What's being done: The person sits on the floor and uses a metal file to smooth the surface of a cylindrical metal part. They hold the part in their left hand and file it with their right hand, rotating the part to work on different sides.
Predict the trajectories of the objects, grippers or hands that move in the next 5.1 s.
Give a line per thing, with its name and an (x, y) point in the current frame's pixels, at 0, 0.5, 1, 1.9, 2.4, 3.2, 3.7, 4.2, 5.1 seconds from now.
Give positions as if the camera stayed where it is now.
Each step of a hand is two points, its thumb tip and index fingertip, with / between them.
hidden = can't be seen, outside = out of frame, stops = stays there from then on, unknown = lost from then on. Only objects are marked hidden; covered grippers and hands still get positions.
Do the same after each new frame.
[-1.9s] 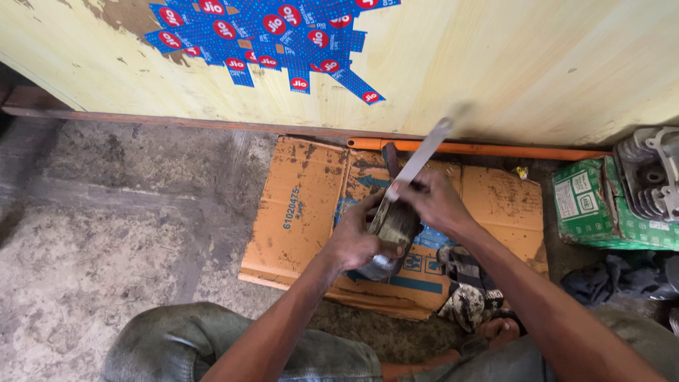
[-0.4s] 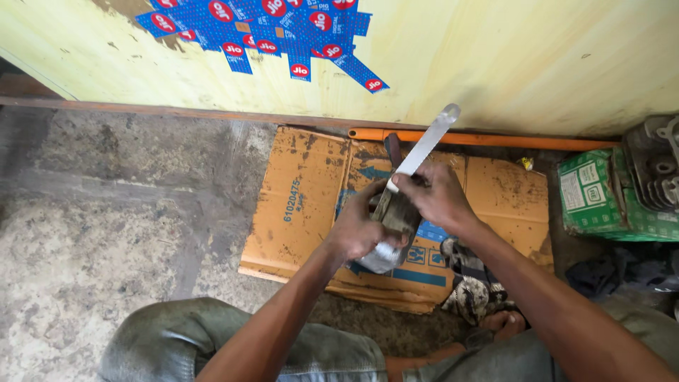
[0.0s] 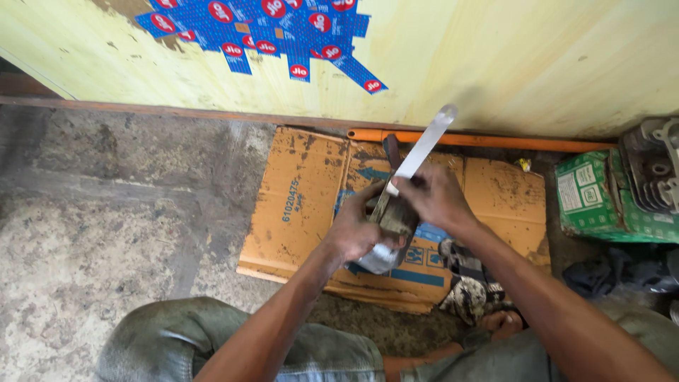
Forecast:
grimy metal engine cover: (388, 233) (385, 238) (378, 241) (373, 246) (372, 244) (379, 235) (383, 227) (384, 231) (387, 226)
flat hacksaw blade: (421, 150) (415, 159) (397, 167) (390, 173) (388, 183) (408, 166) (441, 161) (408, 158) (441, 154)
left hand: (397, 246)/(384, 182) (384, 215)/(386, 184) (334, 171)/(371, 206) (335, 172)/(363, 213) (335, 173)/(360, 216) (336, 170)/(360, 202) (349, 176)/(366, 211) (343, 182)/(370, 219) (374, 199)/(378, 213)
right hand: (397, 183)/(395, 184) (390, 195)/(388, 191) (375, 212)/(372, 202) (370, 218)/(364, 207) (368, 223)/(364, 214) (376, 199)/(377, 202) (401, 190)/(401, 185) (383, 192)/(381, 192) (411, 178)/(414, 183)

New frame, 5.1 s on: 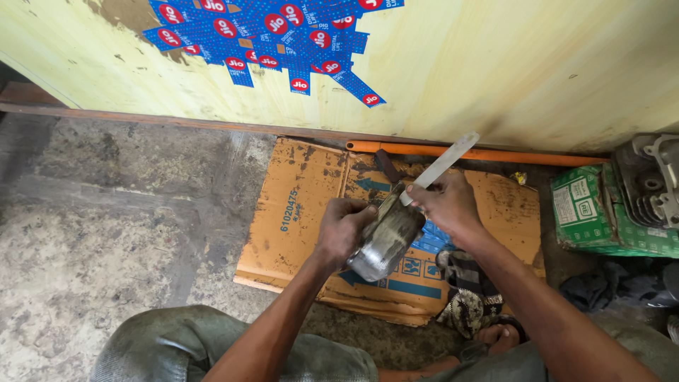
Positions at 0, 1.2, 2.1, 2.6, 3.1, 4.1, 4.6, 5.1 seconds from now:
flat hacksaw blade: (439, 168) (427, 167) (438, 174) (434, 181) (430, 174) (444, 179) (444, 193) (400, 208)
right hand: (410, 191)/(413, 195) (399, 195)/(400, 199) (399, 195)/(400, 189) (393, 201)/(394, 194) (394, 203)/(395, 194) (427, 186)/(418, 171) (435, 181)/(422, 173) (402, 212)/(418, 210)

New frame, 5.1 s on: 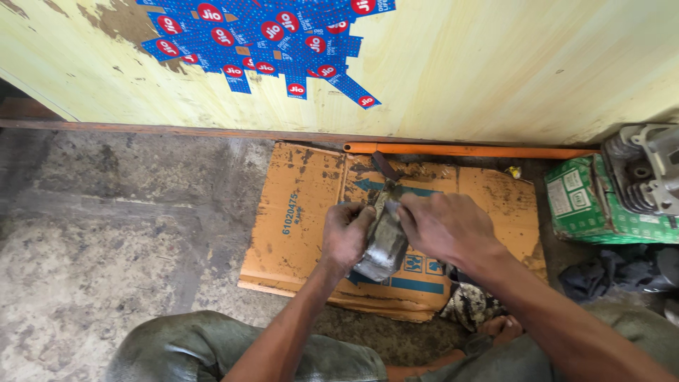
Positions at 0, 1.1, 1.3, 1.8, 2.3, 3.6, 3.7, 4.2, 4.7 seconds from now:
flat hacksaw blade: (397, 208) hidden hidden hidden hidden (412, 230) (410, 234) (406, 244) (409, 230)
right hand: (399, 211)/(414, 208) (395, 223)/(409, 224) (395, 211)/(412, 219) (389, 194)/(404, 203) (401, 215)/(407, 198) (395, 230)/(400, 224) (394, 236)/(398, 228) (394, 243)/(397, 237) (398, 230)/(400, 230)

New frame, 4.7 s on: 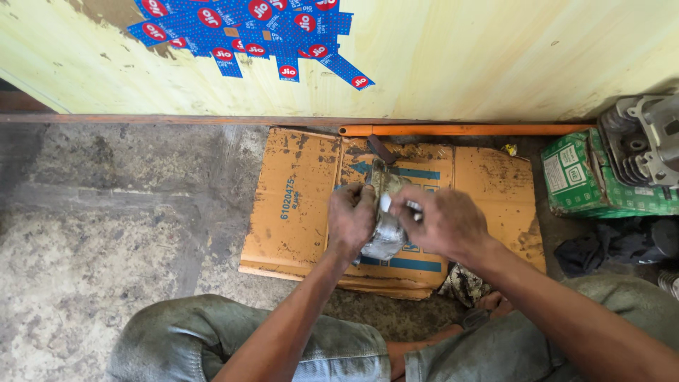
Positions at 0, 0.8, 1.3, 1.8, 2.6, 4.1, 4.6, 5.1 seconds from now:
grimy metal engine cover: (385, 218) (386, 216) (367, 208) (366, 213) (366, 217) (370, 211) stops
flat hacksaw blade: (405, 210) (399, 221) (414, 167) (412, 144) (389, 155) (414, 142) (417, 138) (410, 146)
left hand: (368, 187)/(371, 209) (366, 186)/(370, 208) (348, 180)/(354, 197) (351, 177)/(354, 206) (350, 181)/(355, 207) (352, 171)/(358, 207) (360, 182)/(357, 211) (360, 183)/(358, 209)
right hand: (395, 210)/(397, 210) (389, 224)/(397, 223) (405, 171)/(406, 149) (390, 157)/(391, 176) (369, 187)/(368, 188) (389, 168)/(389, 172) (390, 169)/(391, 172) (388, 174)/(387, 174)

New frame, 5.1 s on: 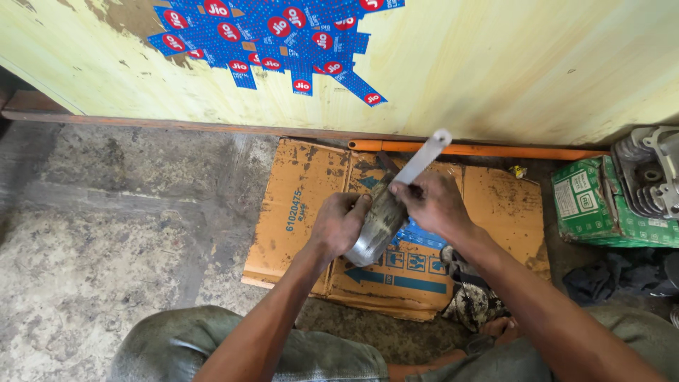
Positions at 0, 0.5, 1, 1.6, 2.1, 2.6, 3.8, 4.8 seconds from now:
flat hacksaw blade: (419, 162) (422, 162) (424, 164) (428, 161) (412, 189) (421, 177) (421, 187) (421, 187)
black and white rag: (473, 292) (473, 292) (473, 292) (473, 292) (473, 292) (473, 292) (469, 301) (377, 196)
left hand: (367, 197)/(365, 223) (367, 197)/(364, 218) (366, 197)/(366, 216) (367, 200)/(366, 221) (364, 196)/(366, 219) (366, 199)/(368, 221) (360, 181)/(352, 224) (334, 179)/(358, 214)
right hand: (395, 189)/(395, 189) (394, 189)/(394, 189) (396, 193)/(397, 194) (399, 189)/(400, 190) (388, 219)/(388, 217) (393, 203)/(392, 204) (460, 298)/(461, 241) (381, 206)/(364, 199)

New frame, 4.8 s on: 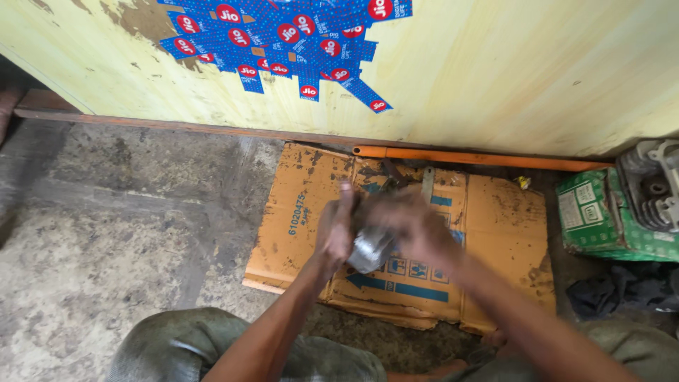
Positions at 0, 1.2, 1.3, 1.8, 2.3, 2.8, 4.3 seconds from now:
flat hacksaw blade: (426, 188) (426, 188) (432, 206) (435, 177) (397, 182) (390, 187) (441, 164)
black and white rag: (384, 210) (512, 267) stops
left hand: (341, 190)/(363, 225) (357, 184)/(372, 221) (357, 183)/(373, 221) (353, 185)/(367, 230) (360, 211)/(364, 233) (358, 208)/(357, 234) (380, 211)/(374, 229)
right hand: (386, 218)/(369, 210) (443, 232)/(451, 219) (423, 223)/(439, 213) (414, 191)/(409, 191) (377, 207)/(376, 206) (375, 209)/(374, 208) (404, 187)/(406, 186)

